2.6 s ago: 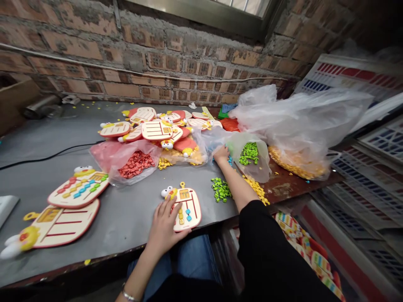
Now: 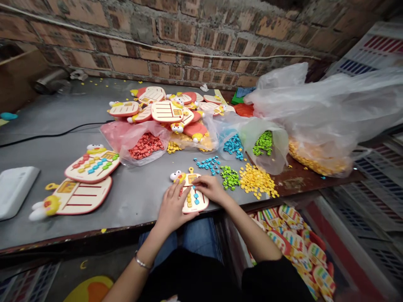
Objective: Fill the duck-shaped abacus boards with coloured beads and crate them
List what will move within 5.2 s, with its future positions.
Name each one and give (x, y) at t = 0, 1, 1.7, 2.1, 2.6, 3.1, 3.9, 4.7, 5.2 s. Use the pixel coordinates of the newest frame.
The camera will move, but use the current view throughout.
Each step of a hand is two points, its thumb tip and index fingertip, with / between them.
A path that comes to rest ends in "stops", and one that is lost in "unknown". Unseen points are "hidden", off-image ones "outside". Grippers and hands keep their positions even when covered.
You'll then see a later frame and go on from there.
right hand: (196, 188)/(192, 185) (202, 176)/(199, 178) (196, 190)/(192, 188) (246, 168)/(242, 167) (245, 168)/(244, 167) (222, 165)/(221, 167) (224, 164)/(222, 163) (225, 168)/(221, 166) (218, 170)/(212, 170)

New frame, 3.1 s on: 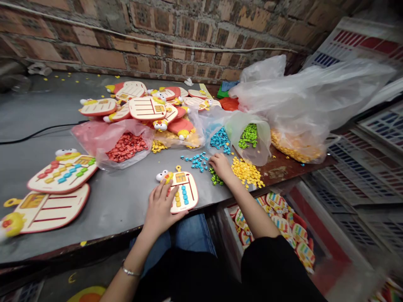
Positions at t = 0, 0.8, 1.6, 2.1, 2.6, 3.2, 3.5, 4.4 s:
right hand: (210, 161)/(209, 163) (211, 160)/(209, 159) (212, 163)/(209, 162) (205, 166)/(199, 167) (189, 171)/(185, 174) (219, 162)/(218, 160) (219, 163)/(215, 164) (193, 176)/(189, 178)

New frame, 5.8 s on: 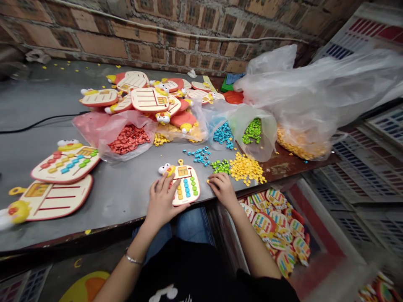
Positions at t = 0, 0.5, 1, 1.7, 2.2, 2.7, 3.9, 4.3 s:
duck-shaped abacus board: (184, 185) (183, 184) (179, 183) (180, 186) (232, 237) (252, 230) hidden hidden
duck-shaped abacus board: (150, 99) (150, 99) (150, 99) (150, 99) (150, 99) (150, 99) (163, 183) (171, 190)
left hand: (186, 202)/(180, 181) (187, 203)/(180, 180) (187, 203)/(180, 180) (185, 204)/(180, 179) (186, 216)/(181, 185) (183, 206)/(183, 189) (148, 201)/(143, 191) (170, 207)/(158, 182)
right hand: (209, 182)/(207, 183) (196, 171)/(193, 172) (189, 168)/(187, 169) (186, 166)/(186, 168) (240, 222)/(237, 221) unknown

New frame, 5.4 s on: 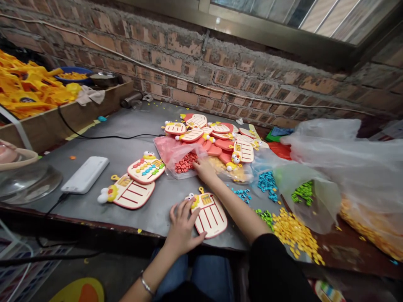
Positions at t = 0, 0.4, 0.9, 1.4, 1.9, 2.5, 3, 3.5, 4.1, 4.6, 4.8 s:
duck-shaped abacus board: (210, 216) (211, 214) (217, 219) (215, 222) (214, 221) (214, 220) (216, 220) (215, 220) (214, 218) (215, 218) (215, 221)
left hand: (203, 231)/(201, 211) (205, 236)/(203, 210) (207, 237)/(206, 205) (208, 243)/(204, 203) (206, 242)/(206, 204) (207, 240)/(206, 205) (207, 240)/(205, 204) (207, 241)/(204, 203) (206, 240)/(204, 203) (205, 238)/(204, 205) (207, 242)/(205, 206)
right hand: (197, 166)/(193, 165) (205, 170)/(202, 168) (221, 200)/(218, 204) (212, 212)/(209, 202) (200, 175)/(196, 173) (219, 191)/(216, 190) (223, 207)/(220, 210) (203, 215)/(200, 212) (193, 168)/(190, 167) (214, 190)/(209, 189) (202, 192)/(199, 193)

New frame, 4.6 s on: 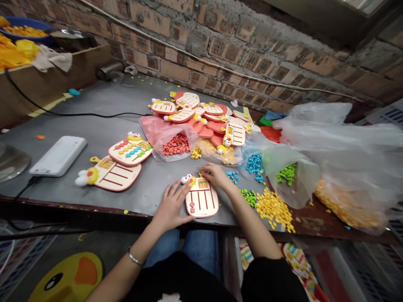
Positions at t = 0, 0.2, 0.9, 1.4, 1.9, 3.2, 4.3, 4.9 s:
left hand: (193, 216)/(192, 186) (194, 219)/(193, 187) (195, 219)/(195, 188) (196, 219)/(195, 188) (196, 219)/(194, 187) (196, 219)/(194, 187) (193, 219)/(194, 201) (194, 218)/(196, 201)
right hand: (203, 172)/(198, 171) (192, 174)/(188, 174) (212, 186)/(208, 187) (212, 188)/(208, 189) (212, 186)/(208, 185) (209, 192)/(207, 195) (184, 150)/(181, 150) (215, 184)/(213, 184)

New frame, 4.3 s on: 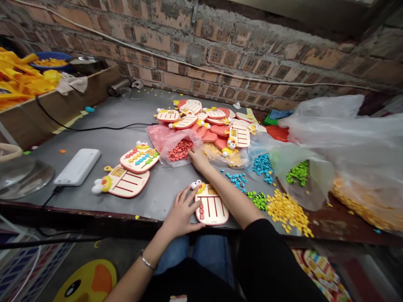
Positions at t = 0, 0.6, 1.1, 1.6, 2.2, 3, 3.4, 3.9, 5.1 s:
left hand: (203, 224)/(203, 205) (203, 223)/(204, 206) (205, 228)/(204, 196) (203, 227)/(204, 196) (203, 225)/(203, 202) (208, 225)/(205, 200) (207, 225)/(205, 201) (207, 224)/(206, 199) (208, 225)/(208, 207)
right hand: (190, 156)/(188, 156) (223, 187)/(221, 188) (223, 198)/(220, 195) (203, 205)/(201, 200) (206, 162)/(201, 162) (222, 190)/(220, 192) (220, 199)/(218, 187) (211, 200)/(208, 196) (219, 191)/(216, 194)

